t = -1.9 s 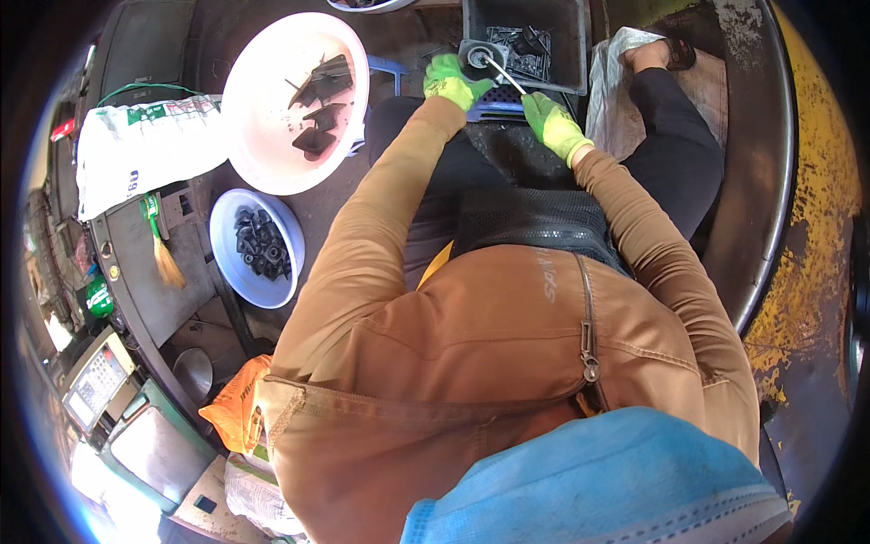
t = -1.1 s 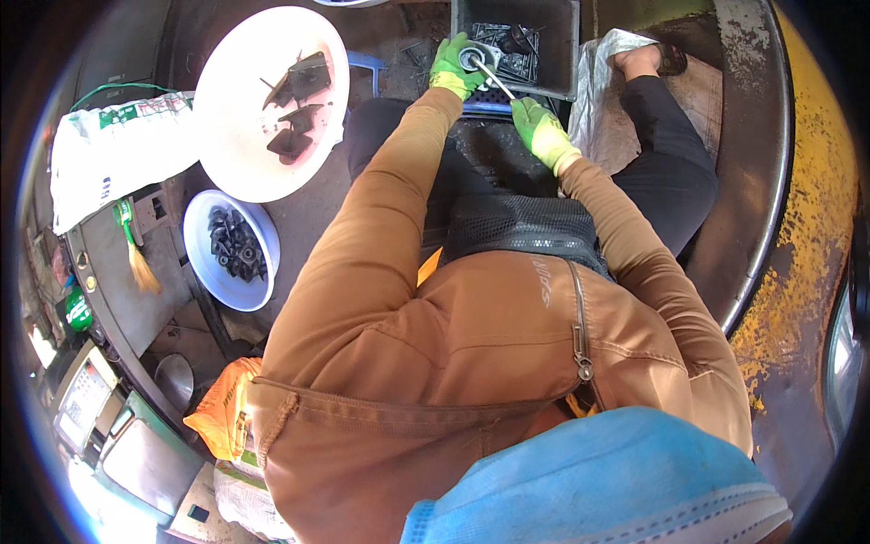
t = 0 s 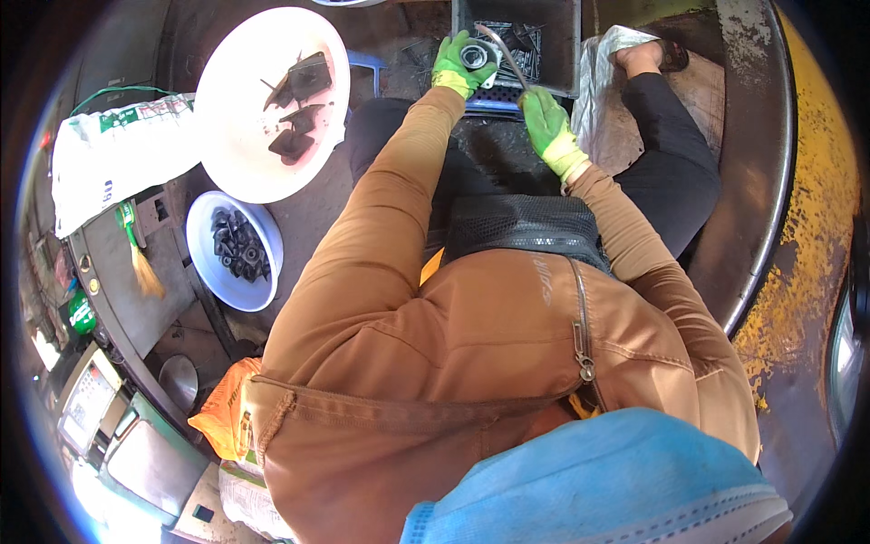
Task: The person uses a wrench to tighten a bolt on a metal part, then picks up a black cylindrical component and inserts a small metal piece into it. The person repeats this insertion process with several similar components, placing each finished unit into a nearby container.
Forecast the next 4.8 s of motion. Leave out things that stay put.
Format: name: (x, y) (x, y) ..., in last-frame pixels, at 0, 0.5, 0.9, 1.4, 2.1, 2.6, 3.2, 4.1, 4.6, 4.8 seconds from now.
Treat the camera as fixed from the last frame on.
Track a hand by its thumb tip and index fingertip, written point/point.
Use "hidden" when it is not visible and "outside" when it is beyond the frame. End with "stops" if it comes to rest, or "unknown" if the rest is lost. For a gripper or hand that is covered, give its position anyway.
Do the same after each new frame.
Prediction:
bent metal wrench rod: (508, 57) (501, 61) (504, 73) (509, 66) (576, 73) (577, 61) (571, 63) outside outside outside
black flanged cylindrical part: (474, 57) (475, 59) (474, 58) (476, 58) outside hidden hidden hidden hidden hidden
lavender basket of black parts: (348, 1) (348, 1) (348, 1) (348, 1) (348, 1) outside outside outside (481, 6) (525, 23)
left hand: (488, 73)/(461, 37) (491, 74)/(464, 37) (492, 73)/(463, 36) (491, 72)/(466, 39) outside outside (366, 4)/(363, 2) (310, 28)/(310, 21) (423, 95)/(409, 56) (452, 92)/(439, 53)
right hand: (523, 100)/(521, 101) (519, 101)/(518, 101) (523, 99)/(524, 101) (528, 99)/(528, 101) (593, 126)/(586, 121) (585, 106)/(573, 105) (583, 100)/(567, 107) outside outside outside

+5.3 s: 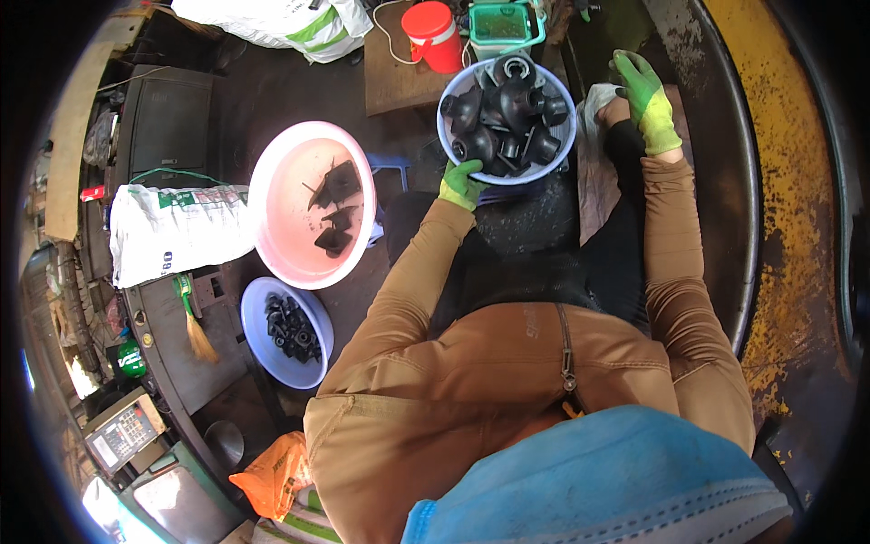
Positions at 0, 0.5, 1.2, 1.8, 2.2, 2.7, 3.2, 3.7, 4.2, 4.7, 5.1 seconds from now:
lavender basket of black parts: (506, 120) (504, 106) (487, 151) stops
black flanged cylindrical part: (518, 102) (518, 102) (522, 125) (463, 539) (519, 497) (559, 431) (547, 465) (559, 428) (551, 414) (541, 418) (553, 375)
green-handled trimming knife: hidden hidden (631, 60) (599, 165) hidden hidden hidden hidden hidden hidden hidden
left hand: (479, 167)/(469, 142) (470, 150)/(466, 138) (538, 128)/(519, 85) (540, 139)/(517, 83) (609, 190)/(559, 123) (616, 218)/(603, 159) (567, 281)/(619, 249) (613, 204)/(600, 143) (606, 241)/(619, 188) (612, 232)/(616, 167) (619, 247)/(622, 182)
right hand: (617, 53)/(613, 49) outside (611, 74)/(608, 65) (606, 194)/(599, 166) (564, 173)/(568, 144) (576, 197)/(575, 158) (571, 224)/(559, 180) (564, 186)/(563, 158) (560, 234)/(553, 188) (559, 211)/(554, 168) (559, 216)/(547, 180)

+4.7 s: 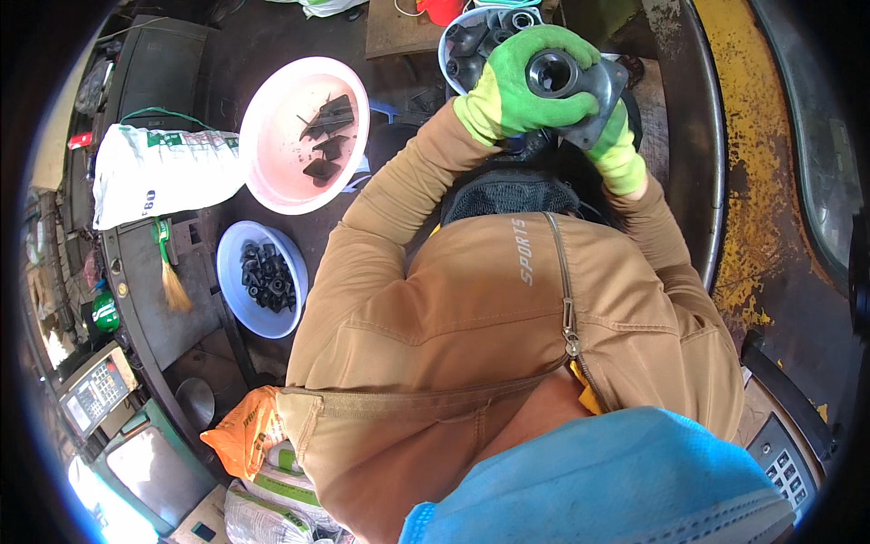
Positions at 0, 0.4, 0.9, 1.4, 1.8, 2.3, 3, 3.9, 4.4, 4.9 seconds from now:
black flanged cylindrical part: (563, 79) (567, 83) (564, 88) (573, 102) (561, 130) (564, 83) (568, 91) (559, 107) (570, 167) (572, 87)
left hand: (591, 112)/(592, 65) (597, 116)/(596, 65) (586, 127)/(599, 83) (592, 137)/(604, 90) (551, 170)/(597, 143) (593, 114)/(585, 62) (594, 126)/(600, 81) (584, 142)/(606, 95) (558, 206)/(612, 182) (589, 111)/(583, 66)
right hand: (545, 119)/(543, 83) (545, 125)/(536, 89) (549, 138)/(544, 91) (559, 141)/(551, 98) (553, 140)/(539, 93) (548, 103)/(555, 70) (557, 129)/(545, 94) (541, 141)/(538, 85) (573, 148)/(545, 103) (548, 102)/(554, 67)

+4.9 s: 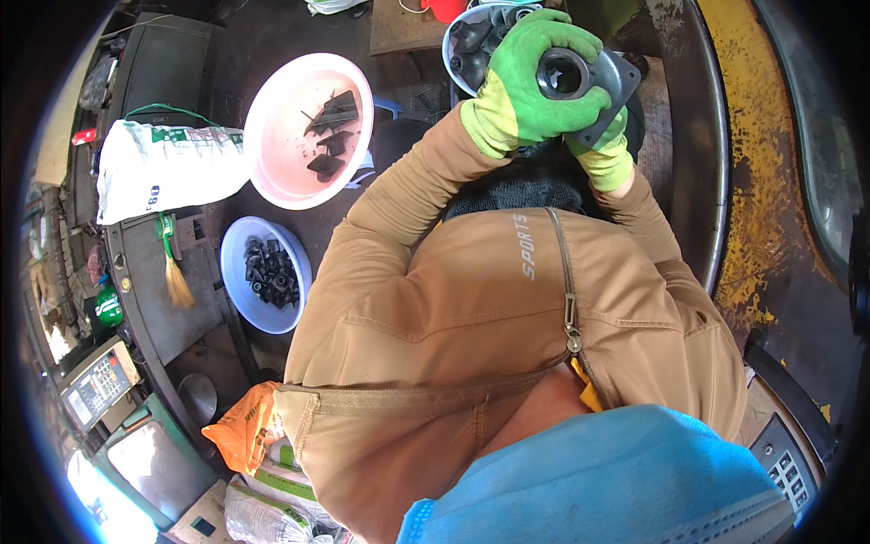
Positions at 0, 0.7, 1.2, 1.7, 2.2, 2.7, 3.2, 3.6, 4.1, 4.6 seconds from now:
black flanged cylindrical part: (574, 80) (561, 113) (577, 98) (566, 154) (541, 61) (496, 75) (495, 70) (497, 48) (512, 50) (522, 64)
green-handled trimming knife: hidden hidden hidden hidden (583, 133) (550, 68) (542, 75) (545, 104) (576, 146) (565, 100)
left hand: (591, 105)/(584, 59) (570, 143)/(614, 94) (589, 137)/(603, 80) (557, 191)/(609, 156) (480, 21)/outside (460, 25)/(510, 22) (467, 33)/(508, 16) (490, 46)/outside (517, 79)/(507, 17) (493, 70)/outside
right hand: (551, 96)/(556, 62) (569, 114)/(535, 84) (537, 143)/(547, 68) (546, 157)/(526, 118) (570, 74)/(548, 58) (571, 85)/(555, 60) (553, 96)/(541, 68) (541, 77)/(526, 88) (561, 81)/(535, 102) (552, 55)/(529, 40)

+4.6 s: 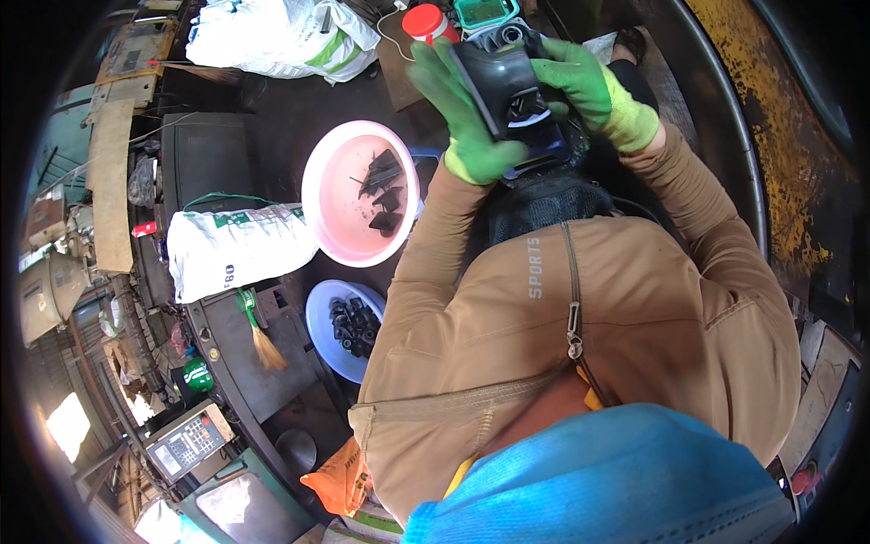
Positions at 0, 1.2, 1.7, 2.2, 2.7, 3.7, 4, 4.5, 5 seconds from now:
black flanged cylindrical part: (500, 90) (473, 90) (473, 95) (409, 245) hidden hidden hidden hidden hidden
green-handled trimming knife: (555, 106) (525, 90) (584, 164) (550, 112) (563, 79) (596, 74) (526, 90) (451, 115) (469, 60)
left hand: (470, 108)/(453, 38) (467, 101)/(455, 38) (488, 108)/(441, 51) (397, 248)/(401, 238) (375, 315)/(367, 316) (591, 99)/(584, 64) (532, 105)/(543, 96) (448, 108)/(457, 103) (487, 66)/(486, 48)
right hand: (525, 70)/(503, 63) (525, 95)/(512, 89) (543, 61)/(527, 83) (544, 104)/(529, 112) (554, 82)/(544, 88) (600, 85)/(593, 72) (665, 98)/(675, 64) unknown

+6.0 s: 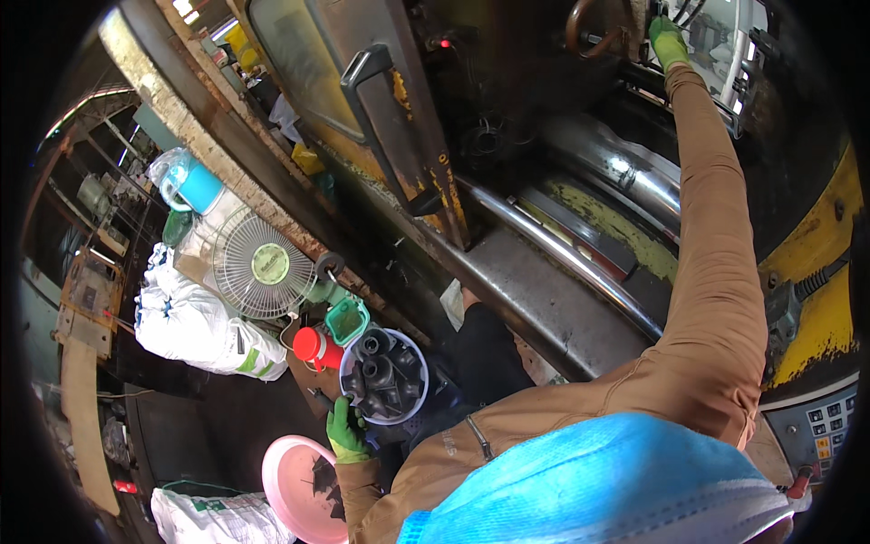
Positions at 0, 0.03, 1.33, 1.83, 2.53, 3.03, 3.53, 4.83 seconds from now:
green-handled trimming knife: (325, 400) (326, 398) (353, 351) (308, 503) (313, 486) (368, 432) (406, 430) hidden
black flanged cylindrical part: hidden hidden (338, 268) (322, 490) (322, 468) stops
yellow sliding machine door with window: (347, 95) (347, 95) (347, 95) (388, 112) (445, 140) (535, 156) (562, 170) (562, 170)
left hand: (340, 398)/(350, 398) (341, 397)/(350, 397) (328, 325)/(338, 298) (317, 498)/(323, 498) (330, 474)/(327, 470) (367, 433)/(381, 426) (408, 421)/(420, 424) (401, 425)/(413, 428)
right hand: (649, 18)/(657, 14) (649, 18)/(657, 14) (384, 272)/(342, 278) unknown

